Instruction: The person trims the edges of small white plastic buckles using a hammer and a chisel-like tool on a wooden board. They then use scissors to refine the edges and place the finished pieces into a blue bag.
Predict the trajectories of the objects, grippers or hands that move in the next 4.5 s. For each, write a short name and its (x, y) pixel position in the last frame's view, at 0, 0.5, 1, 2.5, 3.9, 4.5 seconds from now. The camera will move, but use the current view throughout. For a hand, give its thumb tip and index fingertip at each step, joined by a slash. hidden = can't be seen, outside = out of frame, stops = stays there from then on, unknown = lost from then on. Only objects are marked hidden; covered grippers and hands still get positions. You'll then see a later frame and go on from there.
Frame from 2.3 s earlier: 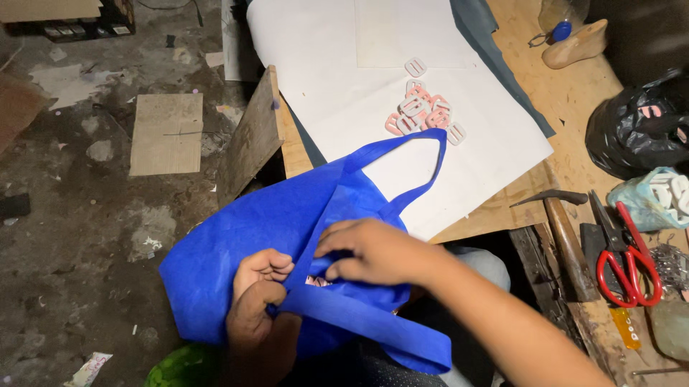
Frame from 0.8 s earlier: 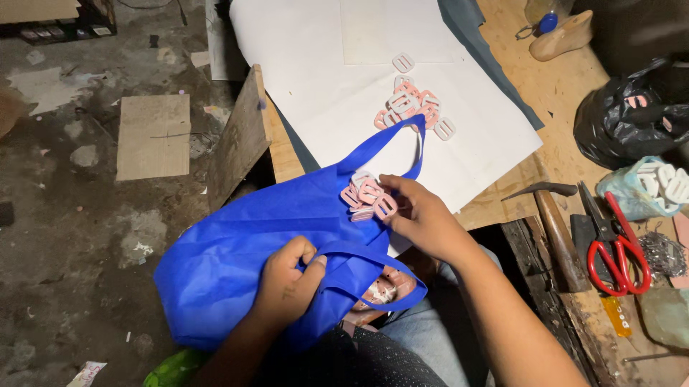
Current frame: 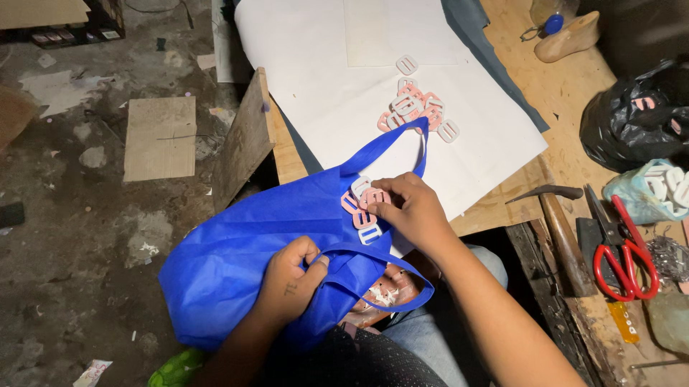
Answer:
right hand: (371, 210)/(375, 185) (420, 121)/(419, 128) (368, 210)/(375, 176) (368, 199)/(373, 190) (407, 133)/(404, 132) (375, 219)/(374, 194)

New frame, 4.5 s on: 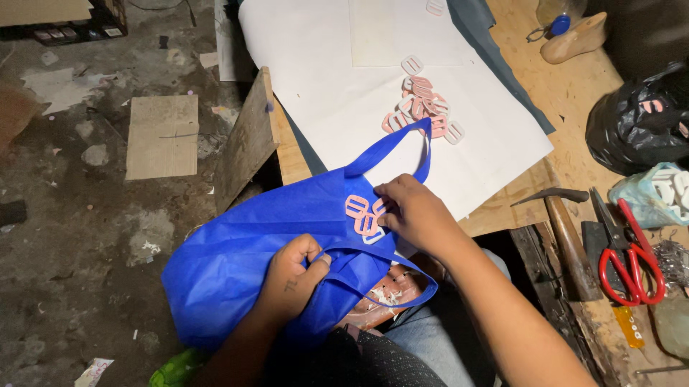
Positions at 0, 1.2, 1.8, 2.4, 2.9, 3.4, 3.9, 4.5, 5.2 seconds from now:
blue fabric tote bag: (272, 250) (278, 264) (282, 265) (275, 268) (270, 262) (284, 266) (282, 265) (284, 259) (277, 264)
handful of pink and white buckles: (366, 217) (362, 231) (443, 111) hidden hidden hidden hidden hidden hidden
handful of pink buckles: hidden hidden hidden hidden hidden (363, 210) (366, 198) (441, 118) hidden
left hand: (328, 260)/(316, 264) (318, 331)/(300, 329) (317, 324)/(297, 331) (321, 338)/(294, 341) (305, 330)/(283, 343) (312, 322)/(289, 333) (311, 324)/(286, 329) (304, 333)/(287, 325) (314, 326)/(290, 327)
right hand: (379, 221)/(378, 195) (370, 256)/(355, 211) (431, 109)/(451, 90) (276, 281)/(264, 257) (304, 247)/(293, 233) (370, 204)/(367, 198) (375, 195)/(367, 189) (453, 90)/(447, 98) (330, 268)/(323, 250)

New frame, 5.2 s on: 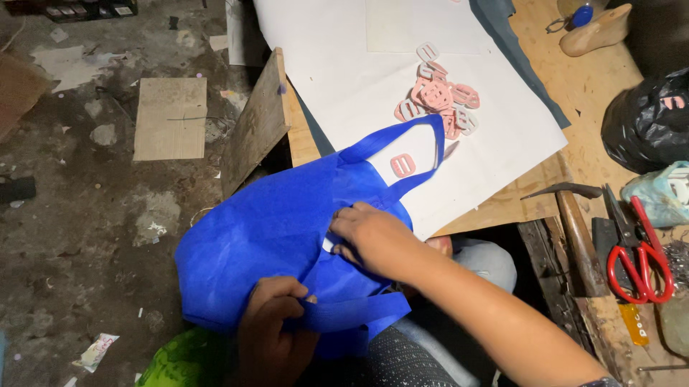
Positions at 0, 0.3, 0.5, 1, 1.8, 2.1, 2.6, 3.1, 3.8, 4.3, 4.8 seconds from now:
white plastic buckle: hidden hidden (313, 236) (433, 206) (332, 217) (453, 110) stops
handful of pink and white buckles: hidden hidden hidden hidden hidden hidden hidden hidden (327, 237) (390, 200) (414, 196)
left hand: (319, 308)/(297, 307) (299, 311)/(277, 316) (295, 319)/(271, 325) (287, 303)/(261, 310) (269, 320)/(255, 317) (289, 297)/(267, 288) (295, 333)/(271, 319) (285, 340)/(276, 325) (287, 315)/(274, 306) (301, 304)/(287, 297) (304, 301)/(288, 294)
right hand: (337, 252)/(330, 234) (337, 248)/(331, 241) (320, 237)/(319, 229) (397, 219)/(405, 224) (344, 221)/(341, 211) (454, 114)/(472, 88) (257, 278)/(248, 256) (258, 265)/(252, 246) (324, 222)/(316, 209) (420, 170)/(385, 177) (444, 161)/(393, 172)

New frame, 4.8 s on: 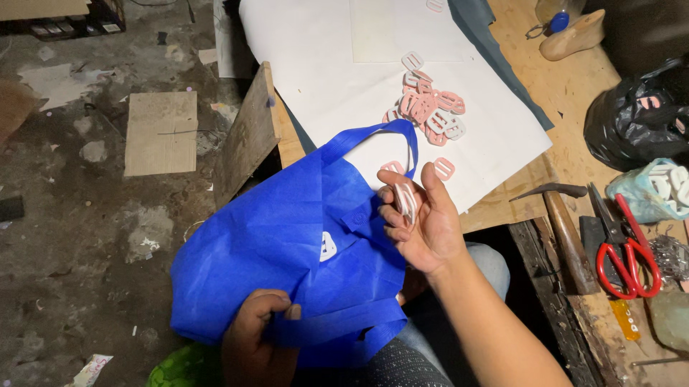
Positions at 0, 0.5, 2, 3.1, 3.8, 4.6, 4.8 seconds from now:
blue fabric tote bag: (286, 253) (287, 254) (286, 257) (271, 259) (277, 258) (292, 249) (289, 258)
handful of pink and white buckles: (405, 202) (441, 116) hidden hidden hidden hidden hidden
left hand: (300, 311)/(284, 305) (298, 312)/(282, 305) (282, 322)/(263, 317) (277, 324)/(261, 321) (268, 316)/(250, 315) (266, 312)/(263, 294) (302, 339)/(260, 279)
right hand: (433, 166)/(383, 179) (454, 89)/(449, 90) (423, 119)/(419, 122) (285, 267)/(278, 253) (324, 221)/(319, 204) (370, 189)/(396, 155) (342, 219)/(348, 196)

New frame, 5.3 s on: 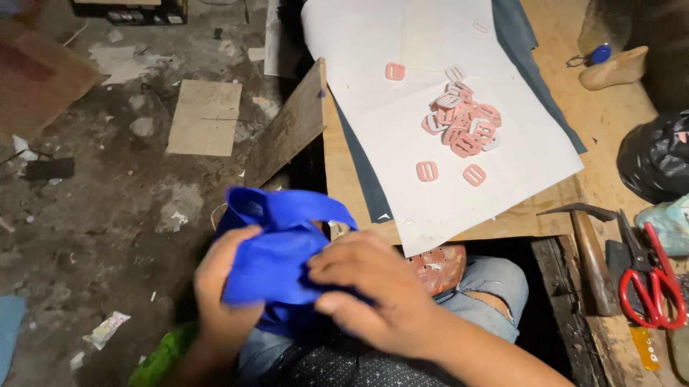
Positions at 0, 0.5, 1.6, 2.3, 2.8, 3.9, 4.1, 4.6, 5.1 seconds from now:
blue fabric tote bag: (280, 258) (72, 251) (111, 331) stops
left hand: (258, 267)/(253, 235) outside (331, 227)/(333, 222) (357, 213)/(363, 216) (354, 213)/(359, 213) (355, 222)/(318, 191) (355, 221)/(340, 211) (356, 222)/(341, 211) (360, 230)/(348, 204)
right hand: (325, 306)/(322, 281) (415, 218)/(413, 209) (405, 259)/(400, 250) (369, 217)/(374, 204) (378, 235)/(386, 220) (370, 300)/(393, 267) (370, 286)/(387, 263) (368, 298)/(381, 278) (441, 229)/(447, 229)

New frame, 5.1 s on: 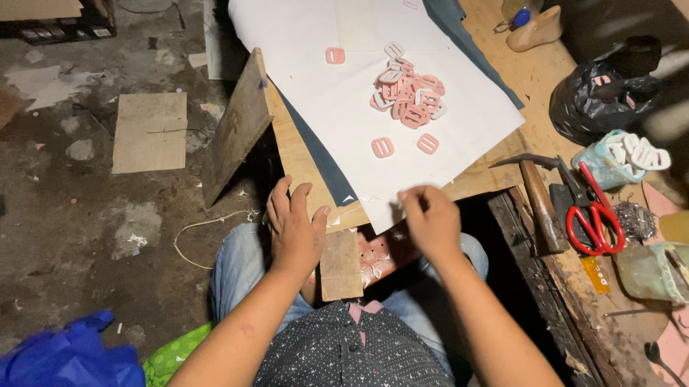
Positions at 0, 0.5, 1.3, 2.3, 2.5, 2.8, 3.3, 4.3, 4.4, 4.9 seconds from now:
wooden-handled hammer: (537, 196) (537, 196) (537, 196) (537, 196) (537, 196) (537, 196) (537, 196) (521, 179) (520, 176) (384, 260)
pink plastic buckle: (427, 143) (430, 150) (343, 259) (345, 257) (348, 256) (351, 152) stops
pink plastic buckle: (382, 147) (382, 147) (382, 147) (382, 147) (382, 147) (378, 143) (370, 137) (342, 257) (341, 257) (347, 252)
left hand: (325, 212)/(309, 188) (336, 278)/(334, 267) (344, 276)/(340, 260) (340, 276)/(335, 263) (346, 277)/(337, 258) (344, 276)/(332, 250) (345, 278)/(333, 252) (336, 274)/(336, 264) stops
right hand: (404, 198)/(409, 198) (433, 149)/(436, 144) (420, 217)/(424, 213) (447, 200)/(453, 190) (347, 260)/(347, 241) (373, 155)/(382, 133) (373, 133)/(368, 138) (521, 188)/(536, 170) (515, 191)/(529, 175) (379, 280)/(376, 251)

